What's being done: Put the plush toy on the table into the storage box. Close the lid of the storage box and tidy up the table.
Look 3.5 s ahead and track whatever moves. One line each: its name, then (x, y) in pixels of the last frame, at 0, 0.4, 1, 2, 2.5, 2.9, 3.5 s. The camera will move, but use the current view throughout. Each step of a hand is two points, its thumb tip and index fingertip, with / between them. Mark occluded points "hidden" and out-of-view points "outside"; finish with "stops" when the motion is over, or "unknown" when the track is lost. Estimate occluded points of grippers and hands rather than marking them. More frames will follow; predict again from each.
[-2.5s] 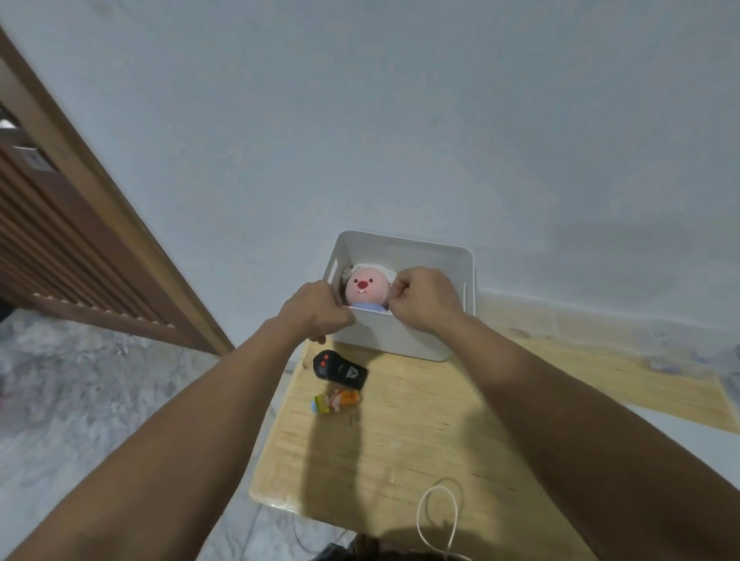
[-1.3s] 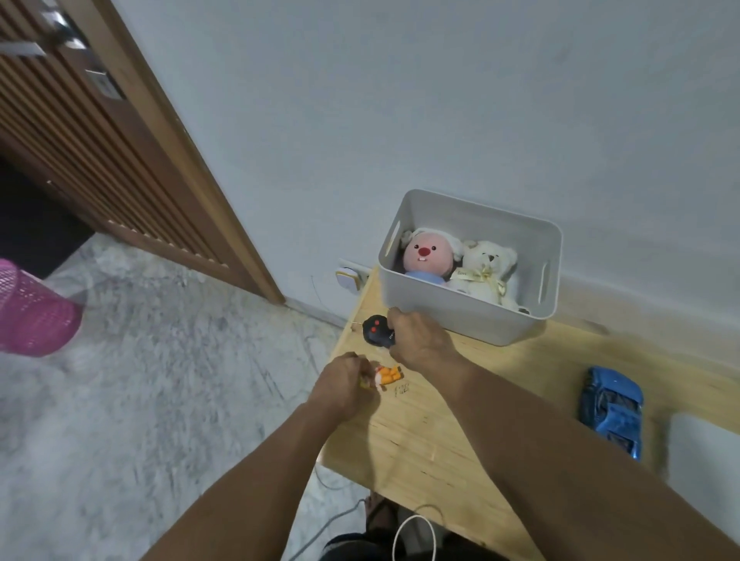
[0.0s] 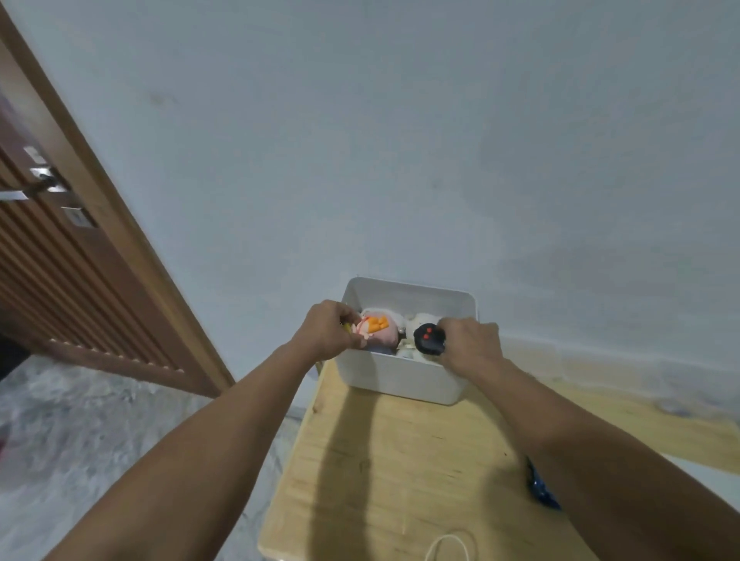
black remote control: (436, 340) (428, 350) (439, 355) stops
small orange doll with yellow hair: (369, 325) (379, 323) (398, 310) (407, 327) stops
left hand: (369, 344)/(361, 326) (375, 340)/(369, 320) (389, 317)/(388, 308) (401, 317)/(421, 309) (369, 306)/(354, 284) (411, 303)/(392, 294) (647, 460)/(617, 461)
right hand: (444, 346)/(440, 330) (443, 349)/(430, 342) (449, 334)/(435, 323) (455, 347)/(449, 332) (466, 332)/(467, 298) (498, 330)/(511, 308) (728, 459)/(736, 440)

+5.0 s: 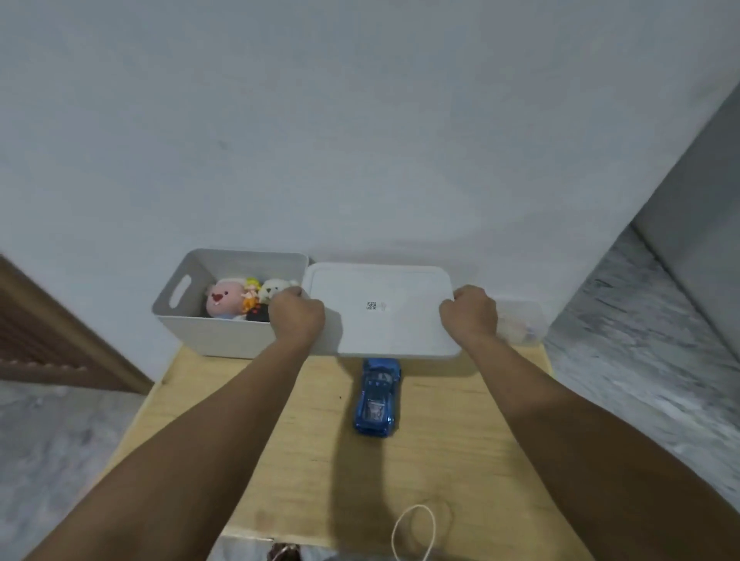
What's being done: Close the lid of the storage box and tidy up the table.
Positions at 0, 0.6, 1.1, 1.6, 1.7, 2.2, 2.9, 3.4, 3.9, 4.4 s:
white storage box lid: (377, 309) (241, 278) (237, 283) (243, 286) (244, 286) (242, 287) (243, 289) (244, 289) (238, 286) (237, 285)
left hand: (307, 302)/(311, 303) (164, 275)/(169, 280) (165, 284)/(167, 280) (200, 275)/(200, 265) (206, 274)/(204, 258) (211, 275)/(202, 253) (215, 278)/(204, 253) (219, 275)/(212, 247) (206, 322)/(220, 257) (207, 324)/(219, 271)
right hand: (453, 306)/(448, 309) (305, 284)/(298, 282) (298, 283)/(291, 278) (270, 272)/(293, 251) (263, 274)/(291, 253) (261, 277)/(292, 253) (259, 277)/(293, 256) (259, 282)/(293, 266) (247, 321)/(285, 253) (250, 331)/(280, 257)

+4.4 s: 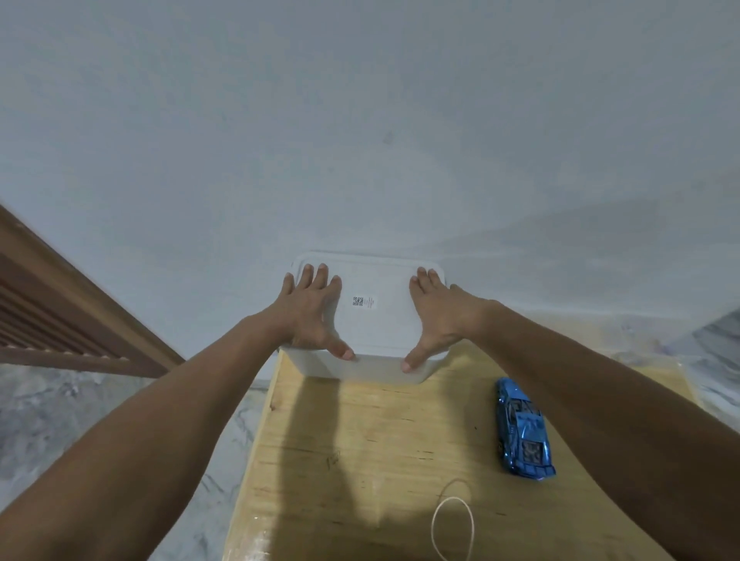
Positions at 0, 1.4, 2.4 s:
blue toy car: (523, 429) (552, 443) (534, 464)
left hand: (353, 359)/(338, 284) (487, 458)/(467, 395) (462, 469)/(450, 415)
right hand: (403, 367)/(413, 271) (528, 440)/(528, 399) (499, 466)/(521, 412)

